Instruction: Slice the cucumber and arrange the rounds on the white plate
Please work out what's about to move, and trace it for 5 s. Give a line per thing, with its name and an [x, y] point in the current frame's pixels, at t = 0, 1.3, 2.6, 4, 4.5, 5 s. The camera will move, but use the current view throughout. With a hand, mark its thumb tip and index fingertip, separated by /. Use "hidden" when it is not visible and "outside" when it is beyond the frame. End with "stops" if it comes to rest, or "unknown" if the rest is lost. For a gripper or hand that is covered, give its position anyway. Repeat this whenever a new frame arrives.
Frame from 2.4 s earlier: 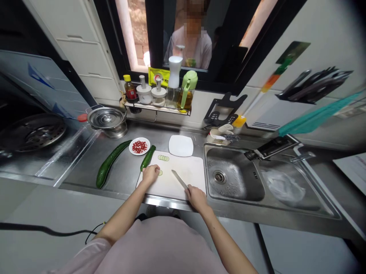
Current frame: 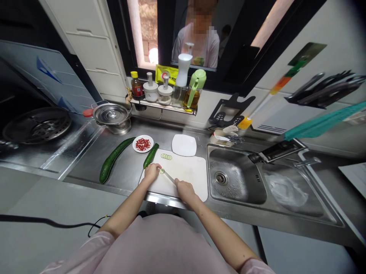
kitchen knife: [173, 180] [183, 181] stops
round cucumber slice: [162, 171] [163, 172] [154, 174] hidden hidden hidden
round cucumber slice: [170, 158] [170, 158] [170, 158] [171, 158] [167, 169] [166, 172]
left hand: [157, 168]/[160, 168] [161, 170]/[161, 169] [151, 173]/[152, 172] [168, 157]/[171, 157] [165, 169]/[166, 167] [161, 169]/[164, 168]
right hand: [182, 186]/[177, 184] [189, 188]/[188, 187] stops

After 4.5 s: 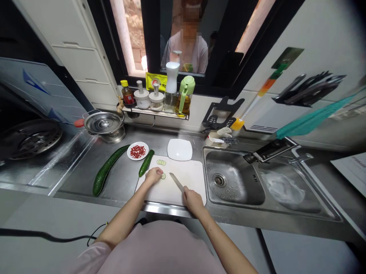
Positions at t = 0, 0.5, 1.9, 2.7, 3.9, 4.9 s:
kitchen knife: [180, 186] [180, 187] [173, 188] stops
right hand: [186, 194]/[184, 192] [185, 194]/[184, 192] [181, 196]/[178, 194] stops

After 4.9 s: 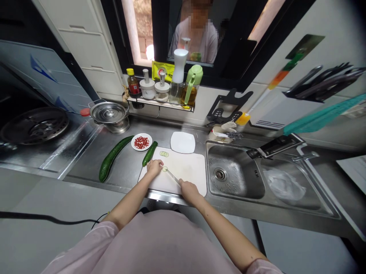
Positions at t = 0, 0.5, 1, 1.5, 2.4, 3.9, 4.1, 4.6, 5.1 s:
round cucumber slice: [165, 169] [165, 169] [165, 168] [153, 172] hidden hidden hidden hidden hidden
round cucumber slice: [166, 155] [166, 155] [166, 155] [166, 155] [166, 154] [168, 171] stops
left hand: [161, 167]/[163, 165] [163, 168]/[163, 166] [163, 168]/[163, 167] [150, 170]/[151, 169] [163, 158]/[163, 155] [166, 169]/[167, 169] [164, 169]/[167, 169] [163, 168]/[164, 167] [163, 168]/[164, 167]

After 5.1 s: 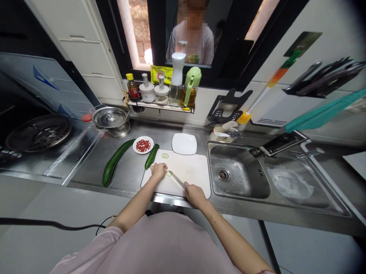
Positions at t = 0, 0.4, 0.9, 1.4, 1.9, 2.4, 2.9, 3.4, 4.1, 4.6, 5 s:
kitchen knife: [180, 182] [179, 182] [179, 182] [178, 181] [180, 182] [179, 181] [178, 181] [178, 181] [182, 185] [187, 177] [187, 176]
right hand: [189, 189]/[186, 188] [188, 190]/[185, 188] [188, 191]/[184, 188] [187, 191]/[183, 187] [189, 192]/[185, 189] [188, 190]/[184, 187] [187, 189]/[183, 186] [188, 189]/[184, 186] [191, 193]/[189, 191] [194, 185]/[193, 183] [193, 185]/[192, 183]

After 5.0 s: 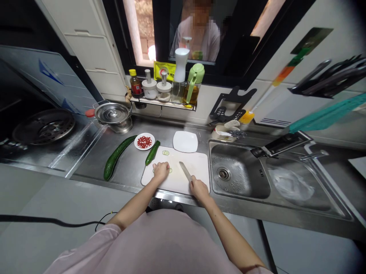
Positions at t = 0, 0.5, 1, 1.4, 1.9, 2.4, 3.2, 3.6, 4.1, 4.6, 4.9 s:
kitchen knife: [187, 174] [187, 174] [187, 173] [187, 174] [187, 173] [187, 173] [187, 174] [186, 173] [186, 174] [184, 175] [181, 180]
round cucumber slice: [170, 170] [164, 173] [156, 170] [156, 170] hidden hidden hidden hidden hidden hidden hidden
round cucumber slice: [167, 153] [167, 153] [167, 153] [167, 153] [167, 153] [168, 152] [167, 154] [169, 168] stops
left hand: [167, 169]/[168, 169] [164, 172]/[162, 172] [154, 169]/[154, 169] [154, 169]/[154, 169] [163, 157]/[162, 155] [166, 153]/[167, 152] [166, 154]/[167, 154] [168, 168]/[168, 166] stops

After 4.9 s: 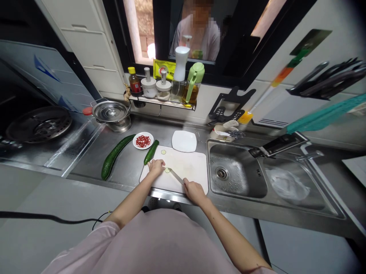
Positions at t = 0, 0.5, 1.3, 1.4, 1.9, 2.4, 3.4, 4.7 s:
kitchen knife: [180, 180] [179, 179] [178, 178] [178, 178] [177, 177] [176, 177] [185, 178] [187, 173]
round cucumber slice: [167, 170] [167, 170] [167, 170] [167, 170] [167, 170] [167, 170] [167, 170] [154, 169]
left hand: [164, 168]/[164, 166] [164, 168]/[164, 166] [164, 168]/[164, 166] [164, 168]/[164, 166] [164, 168]/[164, 166] [164, 168]/[164, 166] [164, 167]/[165, 166] [151, 168]/[152, 167]
right hand: [186, 185]/[185, 184] [186, 186]/[185, 185] [188, 186]/[183, 183] [188, 186]/[183, 183] [186, 184]/[182, 182] [186, 184]/[181, 181] [191, 185]/[191, 184] [191, 180]/[192, 180]

